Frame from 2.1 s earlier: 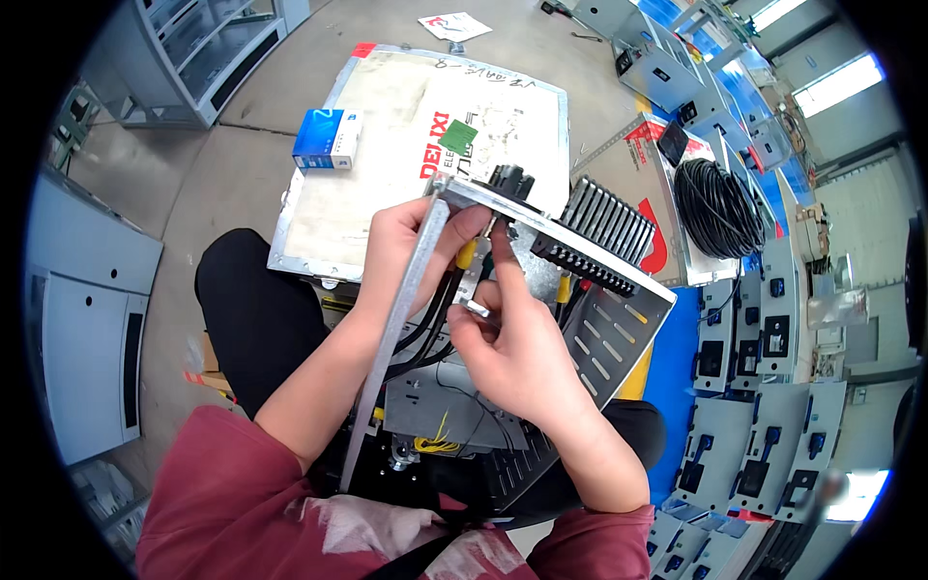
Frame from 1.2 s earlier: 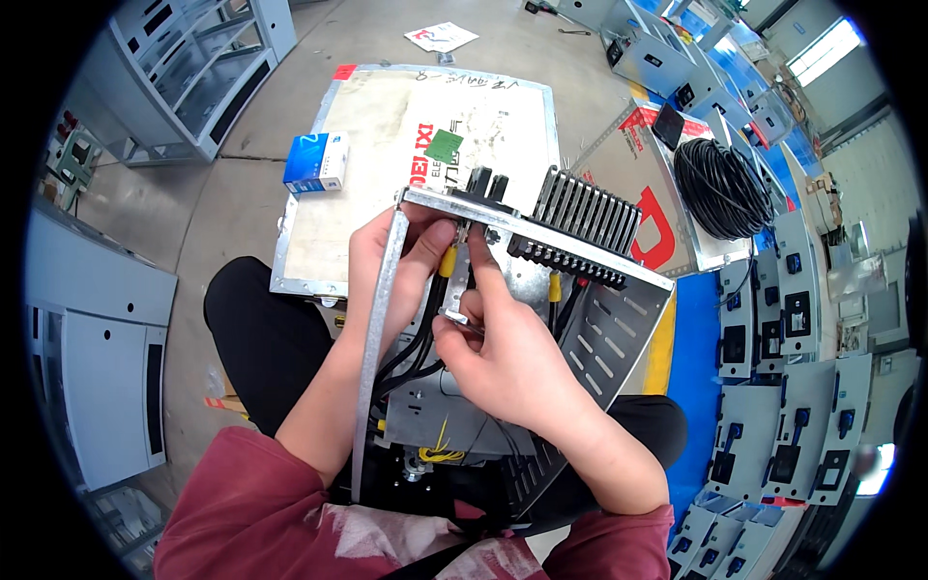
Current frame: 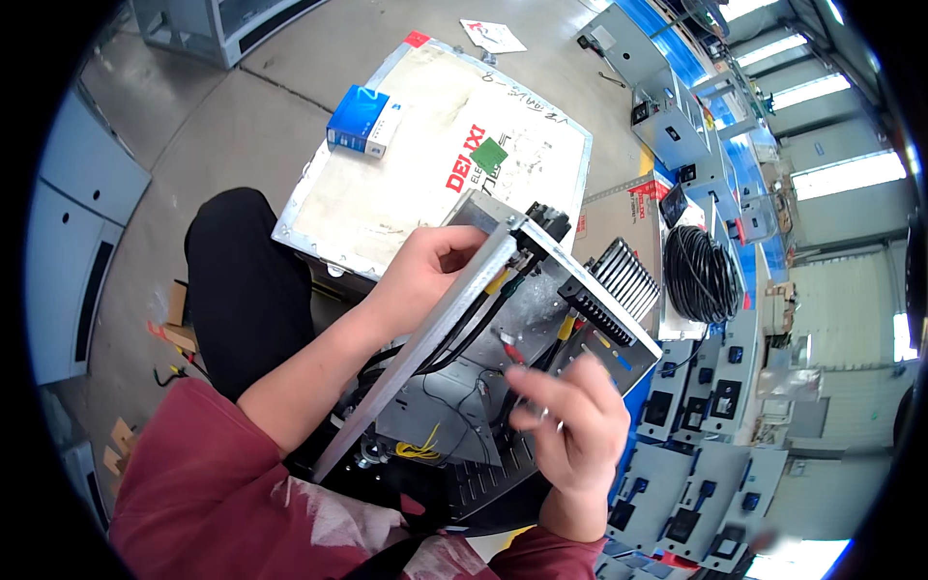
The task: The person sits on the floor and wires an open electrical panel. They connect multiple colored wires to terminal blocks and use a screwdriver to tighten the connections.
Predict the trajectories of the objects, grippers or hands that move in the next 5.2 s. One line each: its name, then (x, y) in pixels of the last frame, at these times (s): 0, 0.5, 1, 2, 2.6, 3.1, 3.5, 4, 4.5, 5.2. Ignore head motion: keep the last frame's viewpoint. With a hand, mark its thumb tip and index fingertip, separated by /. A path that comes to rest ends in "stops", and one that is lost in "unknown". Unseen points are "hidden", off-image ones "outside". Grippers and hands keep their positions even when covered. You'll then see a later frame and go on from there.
steel open-end wrench with red tape: (525, 371) (525, 350) (538, 305) hidden (424, 299) (496, 346) (529, 316) hidden hidden (435, 294)
left hand: (501, 268)/(506, 258) (504, 253)/(518, 259) (508, 253)/(523, 261) (489, 263)/(507, 248) (462, 249)/(475, 257) (476, 262)/(503, 283) (495, 251)/(513, 264) (499, 300)/(497, 281) (482, 274)/(493, 268) (470, 263)/(474, 257)
right hand: (512, 407)/(520, 374) (516, 417)/(509, 401) (526, 368)/(537, 348) (439, 370)/(436, 347) (447, 371)/(446, 337) (471, 365)/(478, 353) (507, 344)/(517, 336) (453, 353)/(454, 330) (448, 363)/(441, 336) (447, 365)/(446, 333)

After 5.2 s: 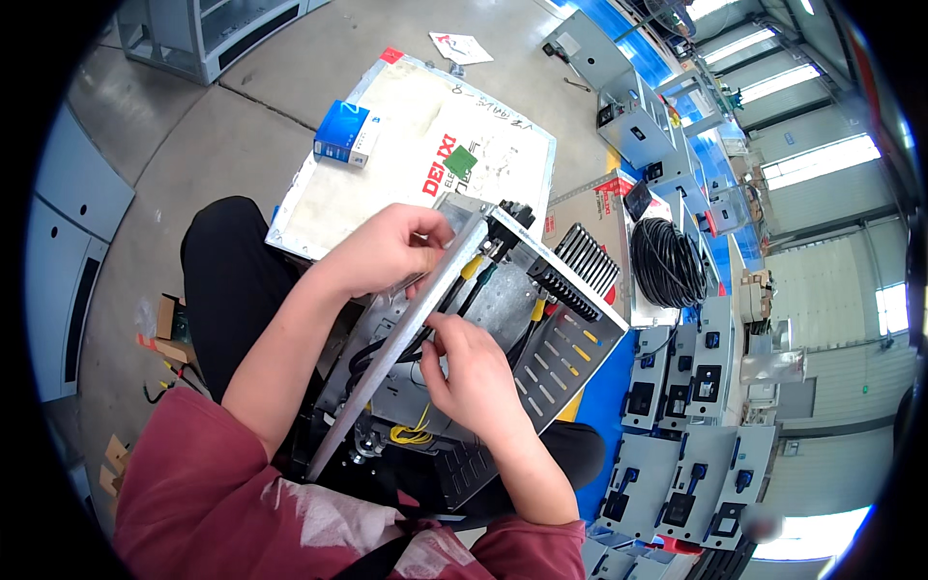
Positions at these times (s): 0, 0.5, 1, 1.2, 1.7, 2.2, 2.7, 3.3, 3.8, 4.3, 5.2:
steel open-end wrench with red tape: (418, 286) (505, 317) (524, 278) (473, 309) hidden hidden hidden (523, 296) (468, 318) hidden hidden
left hand: (448, 256)/(451, 252) (468, 273)/(469, 290) (475, 249)/(485, 260) (475, 255)/(485, 261) (472, 284)/(483, 255) (457, 274)/(459, 262) (466, 256)/(458, 264) (474, 258)/(480, 250) (492, 283)/(477, 271) (474, 290)/(472, 266) (461, 275)/(453, 286)
right hand: (433, 350)/(430, 320) (492, 341)/(516, 336) (513, 293)/(535, 291) (455, 336)/(461, 316) (423, 367)/(415, 336) (422, 359)/(413, 322) (432, 343)/(426, 314) (504, 312)/(532, 306) (442, 331)/(459, 305) (436, 346)/(435, 313) (426, 364)/(420, 345)

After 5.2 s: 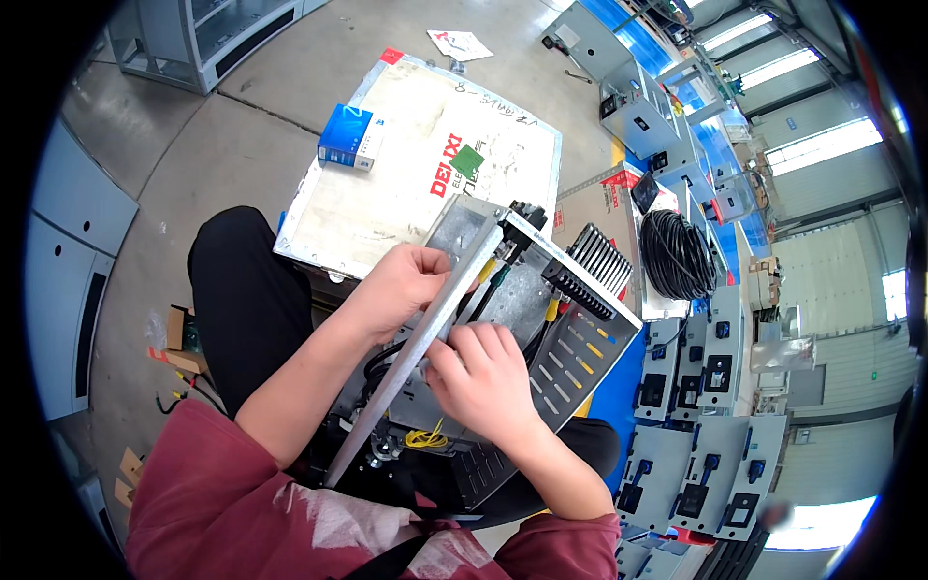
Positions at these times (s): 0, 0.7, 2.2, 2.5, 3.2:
steel open-end wrench with red tape: hidden (509, 297) hidden (432, 274) (471, 355)
left hand: (473, 278)/(465, 289) (484, 249)/(495, 263) (479, 246)/(476, 246) (449, 213)/(459, 213) (472, 245)/(477, 256)
right hand: (441, 368)/(434, 350) (489, 333)/(502, 314) (444, 359)/(440, 336) (447, 362)/(432, 336) (471, 362)/(462, 345)

